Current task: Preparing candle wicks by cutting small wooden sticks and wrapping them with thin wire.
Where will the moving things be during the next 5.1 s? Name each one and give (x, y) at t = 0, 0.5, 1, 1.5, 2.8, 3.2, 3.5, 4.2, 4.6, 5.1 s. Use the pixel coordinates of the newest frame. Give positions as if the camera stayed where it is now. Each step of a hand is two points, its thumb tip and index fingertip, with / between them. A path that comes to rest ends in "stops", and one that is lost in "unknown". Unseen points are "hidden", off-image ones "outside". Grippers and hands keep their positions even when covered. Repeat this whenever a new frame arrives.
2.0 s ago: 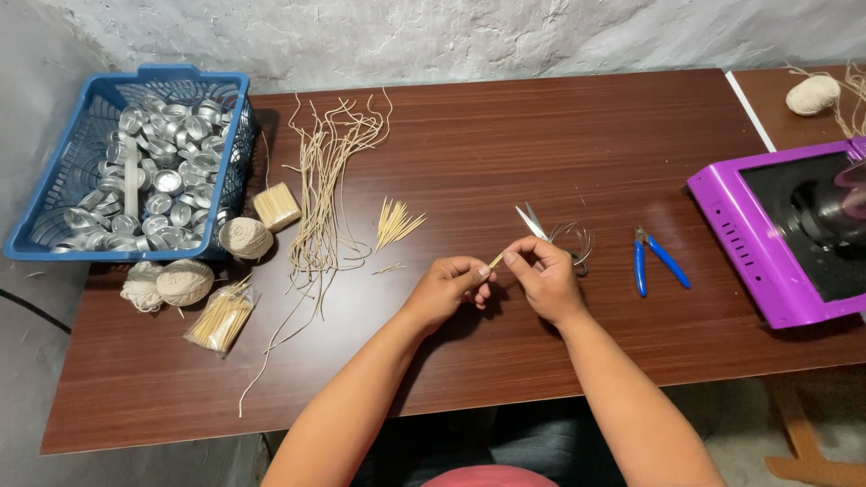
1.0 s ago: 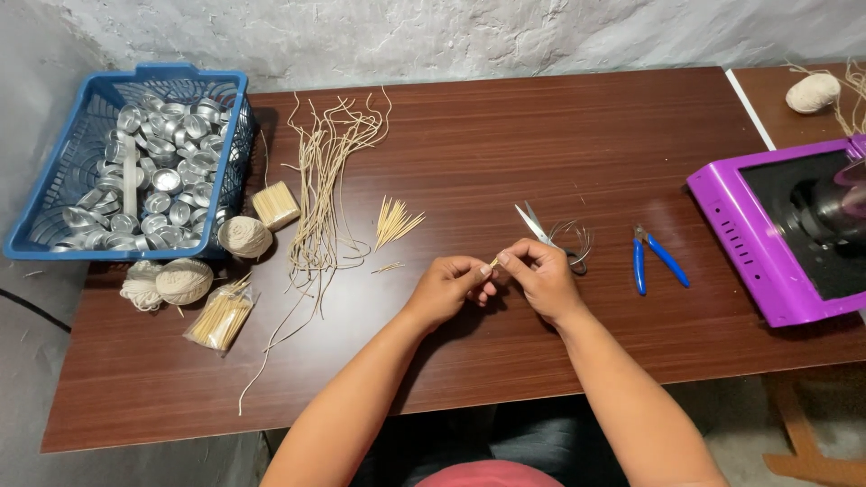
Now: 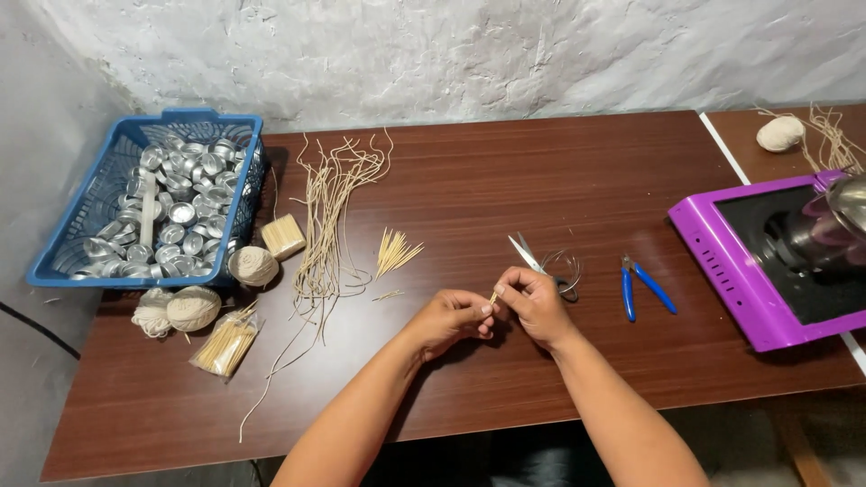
small wooden sticks: (492, 298) (492, 294) (496, 299) (495, 300) (492, 298) (484, 285) (484, 282) (495, 291) stops
coil of thin wire: (560, 271) (560, 271) (560, 271) (560, 271) (560, 271) (559, 271) (559, 271) (498, 317) stops
left hand: (491, 308)/(496, 308) (492, 301)/(497, 310) (493, 306)/(502, 310) (497, 308)/(504, 308) (492, 302)/(494, 306) (482, 296)/(486, 299) (482, 293)/(487, 297) (486, 297)/(495, 299) stops
right hand: (492, 286)/(495, 295) (491, 287)/(494, 293) (495, 288)/(498, 295) (491, 290)/(495, 296) (492, 291)/(496, 297) (552, 245)/(544, 244) (563, 238)/(565, 232) (506, 289)/(500, 297) (503, 296)/(501, 285) (502, 293)/(500, 288)

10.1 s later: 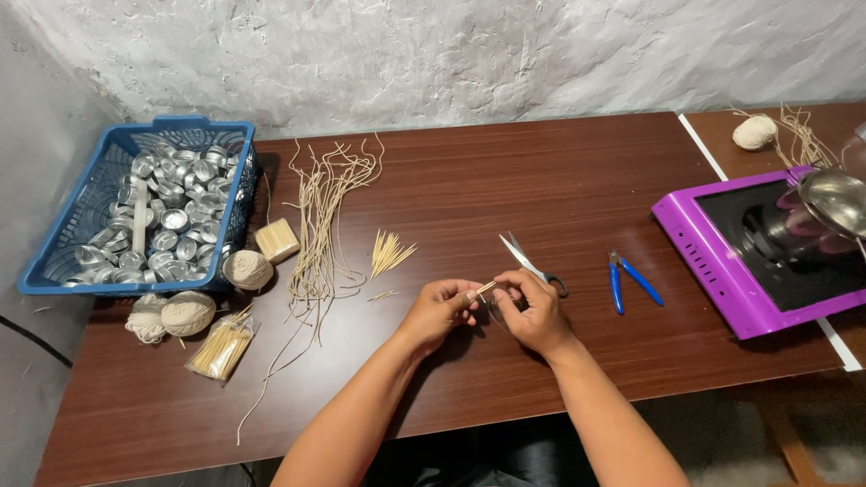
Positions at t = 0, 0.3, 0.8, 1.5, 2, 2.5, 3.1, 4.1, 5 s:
coil of thin wire: (492, 311) (488, 309) (489, 309) (498, 327) (500, 333) stops
right hand: (494, 289)/(495, 281) (489, 292)/(488, 289) (489, 291)/(489, 291) (482, 291)/(476, 286) (478, 300)/(475, 292) (482, 297)/(478, 291) (491, 298)/(488, 293) (489, 298)/(484, 296) (490, 291)/(480, 288)

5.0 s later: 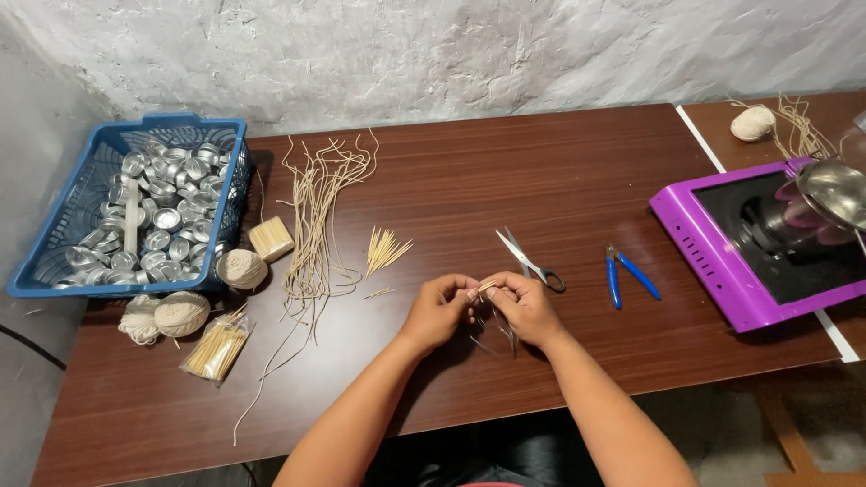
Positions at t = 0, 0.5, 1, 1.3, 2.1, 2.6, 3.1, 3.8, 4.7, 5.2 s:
small wooden sticks: (486, 287) (487, 293) (487, 307) (481, 304) (483, 287) (483, 311) (474, 298) (483, 305) (478, 287) (487, 315)
coil of thin wire: (494, 330) (487, 325) (513, 331) (506, 331) (495, 321) (498, 335) (482, 319) (497, 325) (482, 309) (495, 328)
left hand: (475, 291)/(480, 288) (478, 295)/(480, 295) (478, 306)/(481, 304) (475, 304)/(478, 304) (472, 288)/(467, 278) (472, 315)/(472, 313) (461, 298)/(465, 301) (472, 305)/(473, 310) (467, 290)/(470, 294) (477, 315)/(472, 319)
right hand: (486, 287)/(477, 284) (485, 290)/(478, 289) (490, 293)/(487, 300) (486, 298)/(482, 301) (485, 296)/(482, 299) (481, 304)/(476, 306) (477, 299)/(473, 302) (487, 291)/(485, 295) (480, 291)/(474, 294) (482, 298)/(480, 300)

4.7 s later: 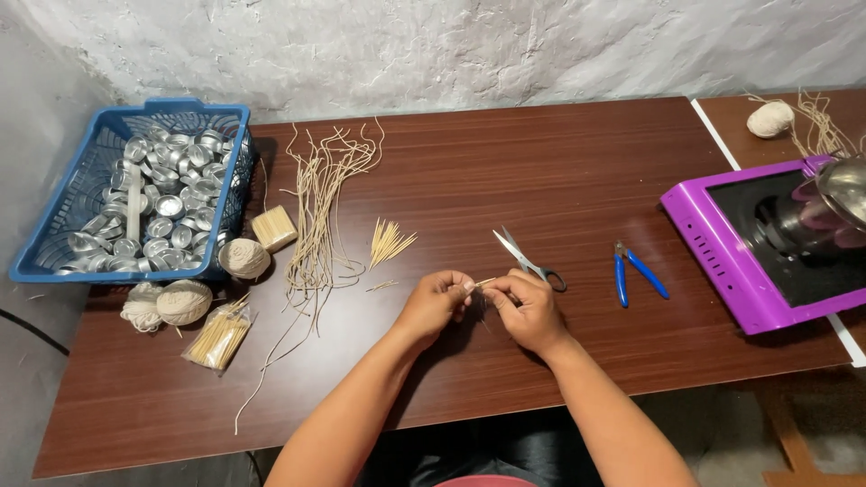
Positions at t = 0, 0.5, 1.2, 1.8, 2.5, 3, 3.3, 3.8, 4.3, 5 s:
small wooden sticks: (483, 283) (491, 312) (482, 301) (484, 299) (481, 286) (486, 287) (489, 311) (487, 304) (488, 321) (484, 307)
coil of thin wire: (487, 306) (500, 325) (504, 330) (503, 327) (486, 314) (494, 322) (501, 330) (494, 320) (501, 329) (509, 310)
left hand: (472, 285)/(474, 289) (481, 311)/(476, 315) (472, 300)/(474, 305) (473, 298)/(473, 304) (465, 285)/(467, 291) (474, 289)/(471, 295) (481, 310)/(474, 316) (477, 304)/(473, 312) (477, 320)/(475, 323) (472, 304)/(471, 307)
right hand: (485, 288)/(479, 290) (487, 294)/(484, 297) (493, 300)/(490, 300) (493, 295)/(490, 297) (485, 300)/(482, 303) (491, 289)/(488, 289) (487, 302)/(484, 303) (491, 292)/(488, 291) (488, 295)/(487, 301) (529, 293)/(527, 259)

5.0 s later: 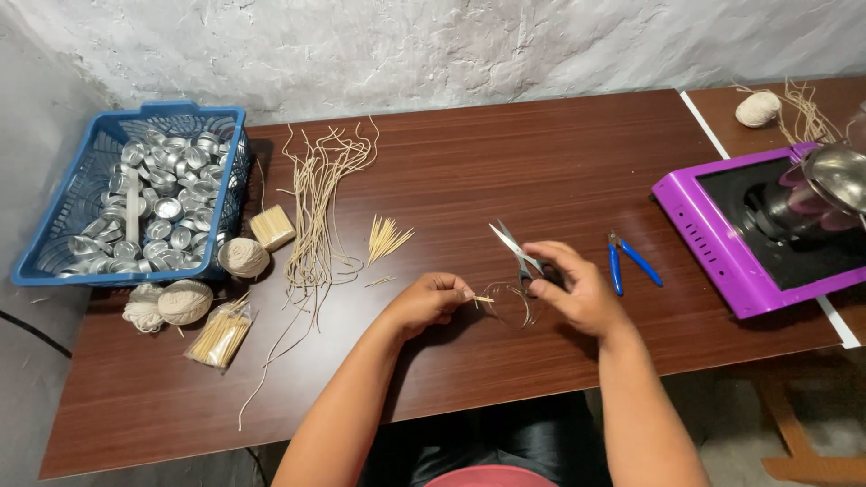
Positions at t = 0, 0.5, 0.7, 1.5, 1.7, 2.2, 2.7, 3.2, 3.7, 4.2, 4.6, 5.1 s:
blue-handled wire cutters: (624, 260) (624, 260) (626, 265) (523, 331) (518, 331) (515, 335) (518, 329) (521, 322) stops
right hand: (527, 284)/(524, 250) (613, 286)/(628, 268) (622, 289)/(640, 283) (546, 341)/(547, 356) (541, 339)/(545, 354) (539, 339)/(544, 352) (538, 332)/(535, 339) (545, 323)/(544, 343) (540, 332)/(545, 351) (545, 323)/(547, 344) (542, 327)/(546, 347) (550, 327)/(553, 347)

